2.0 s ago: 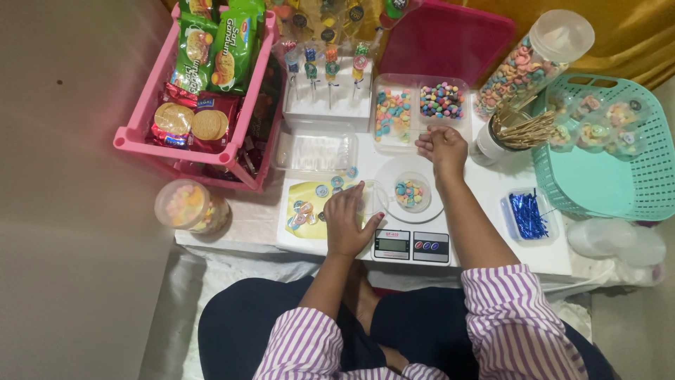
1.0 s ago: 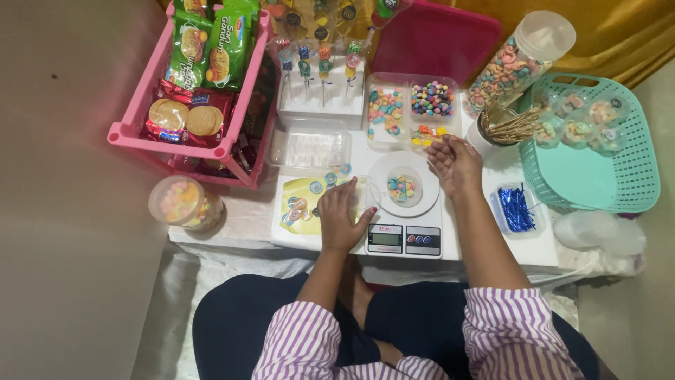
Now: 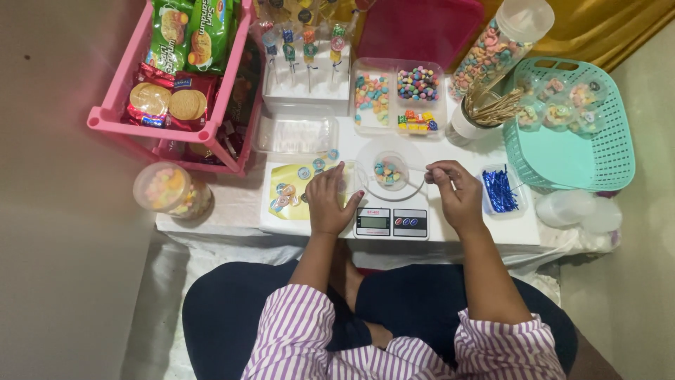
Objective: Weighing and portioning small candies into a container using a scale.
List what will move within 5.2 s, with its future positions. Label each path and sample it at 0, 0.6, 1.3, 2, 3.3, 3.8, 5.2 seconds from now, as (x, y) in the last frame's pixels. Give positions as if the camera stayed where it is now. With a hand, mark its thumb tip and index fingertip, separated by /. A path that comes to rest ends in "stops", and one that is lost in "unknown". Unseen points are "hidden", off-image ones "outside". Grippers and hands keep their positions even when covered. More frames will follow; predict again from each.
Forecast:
right hand: (437, 169)/(429, 169) (434, 172)/(425, 173) (427, 178)/(421, 178) (426, 177)/(422, 178) (424, 178)/(416, 175) (436, 177)/(424, 178) (434, 176)/(424, 179)

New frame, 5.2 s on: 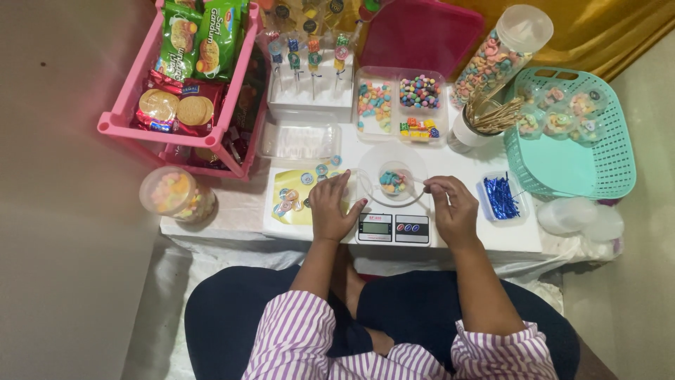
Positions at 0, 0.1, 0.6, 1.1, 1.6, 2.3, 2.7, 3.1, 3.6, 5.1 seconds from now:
clear plastic spoon: (411, 183) (415, 184) (414, 180) (408, 185) (412, 185) (400, 111) (382, 87) (381, 105) (370, 103) (383, 107)
right hand: (435, 184)/(425, 186) (440, 186)/(429, 188) (437, 181)/(428, 184) (430, 185)/(420, 187) (435, 184)/(424, 186) (415, 118)/(414, 114) (391, 86)/(387, 80) (394, 108)/(392, 105) (380, 107)/(374, 104) (399, 104)/(392, 104)

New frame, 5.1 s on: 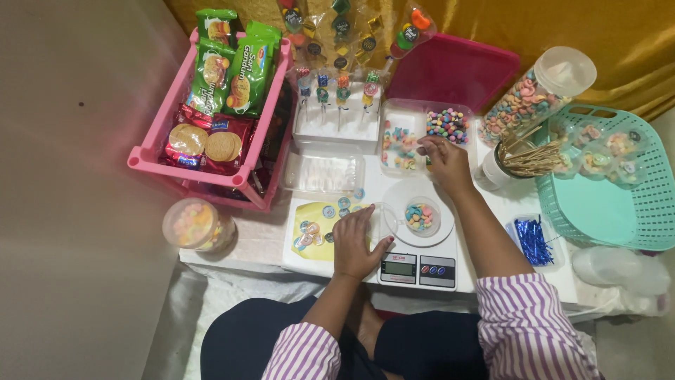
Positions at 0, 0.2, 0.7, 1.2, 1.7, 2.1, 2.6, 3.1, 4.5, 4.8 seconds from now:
clear plastic spoon: (409, 145) (415, 136) (415, 141) (402, 134) (414, 159) (423, 129) (422, 146) (412, 129) (416, 122) (406, 135)
right hand: (426, 143)/(419, 142) (432, 134)/(426, 132) (430, 141)/(425, 140) (413, 139)/(408, 134) (430, 162)/(424, 161) (442, 127)/(436, 125) (440, 147)/(436, 147) (427, 135)/(424, 129) (434, 123)/(430, 118) (424, 135)/(417, 131)

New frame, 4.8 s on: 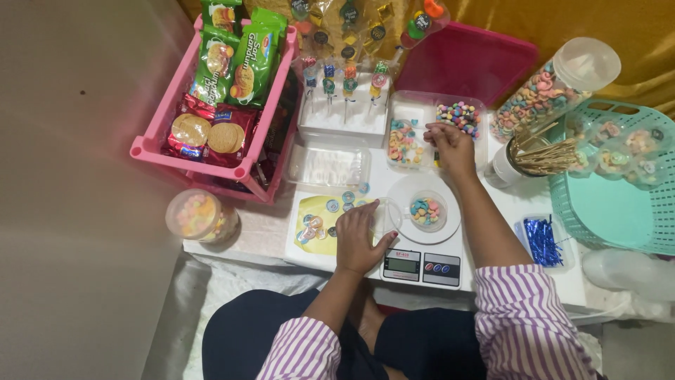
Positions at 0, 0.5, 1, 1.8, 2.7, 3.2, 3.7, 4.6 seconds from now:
clear plastic spoon: (416, 129) (425, 155) (420, 144) (425, 117) (431, 139) (433, 138) (424, 143) (447, 165)
right hand: (434, 129)/(427, 125) (445, 162)/(439, 159) (438, 143)/(432, 141) (443, 115)/(437, 110) (455, 136)/(448, 133) (453, 134)/(447, 134) (447, 140)/(437, 140) (490, 164)/(476, 164)

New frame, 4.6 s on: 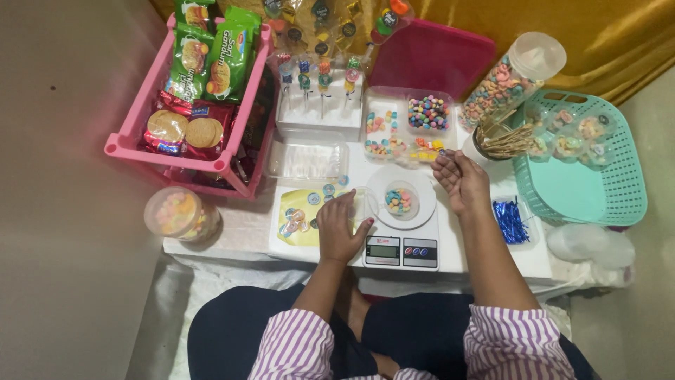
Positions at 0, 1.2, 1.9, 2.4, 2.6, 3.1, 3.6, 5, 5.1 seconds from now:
clear plastic spoon: (420, 155) (433, 191) (435, 175) (398, 142) (407, 137) (399, 139) (399, 140) (411, 130) (411, 134)
right hand: (459, 152)/(447, 153) (464, 189)/(454, 190) (469, 175)/(458, 176) (414, 142)/(411, 140) (424, 133)/(421, 131) (415, 137)/(410, 138) (417, 134)/(410, 135) (421, 126)/(419, 126) (421, 126)/(417, 127)

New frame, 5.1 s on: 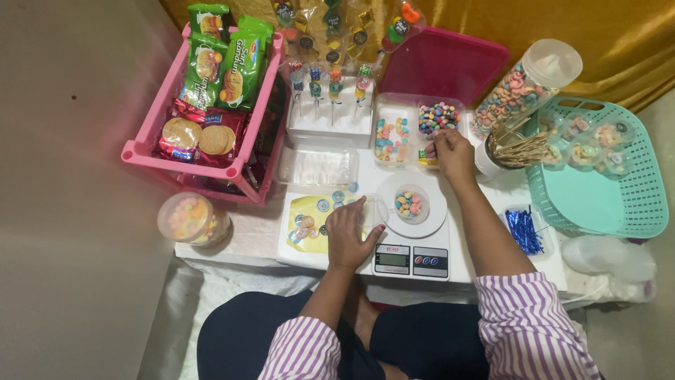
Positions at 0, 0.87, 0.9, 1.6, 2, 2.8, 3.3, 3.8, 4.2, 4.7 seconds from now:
clear plastic spoon: (422, 140) (417, 147) (416, 147) (410, 150) (421, 155) (441, 194) (451, 193) (444, 199) (443, 202) (431, 211)
right hand: (432, 132)/(428, 133) (443, 144)/(436, 141) (442, 143)/(436, 141) (439, 149)/(429, 148) (454, 153)/(443, 153) (473, 192)/(463, 190) (487, 191)/(476, 190) (478, 196)/(466, 195) (472, 199)/(464, 199) (451, 213)/(445, 210)

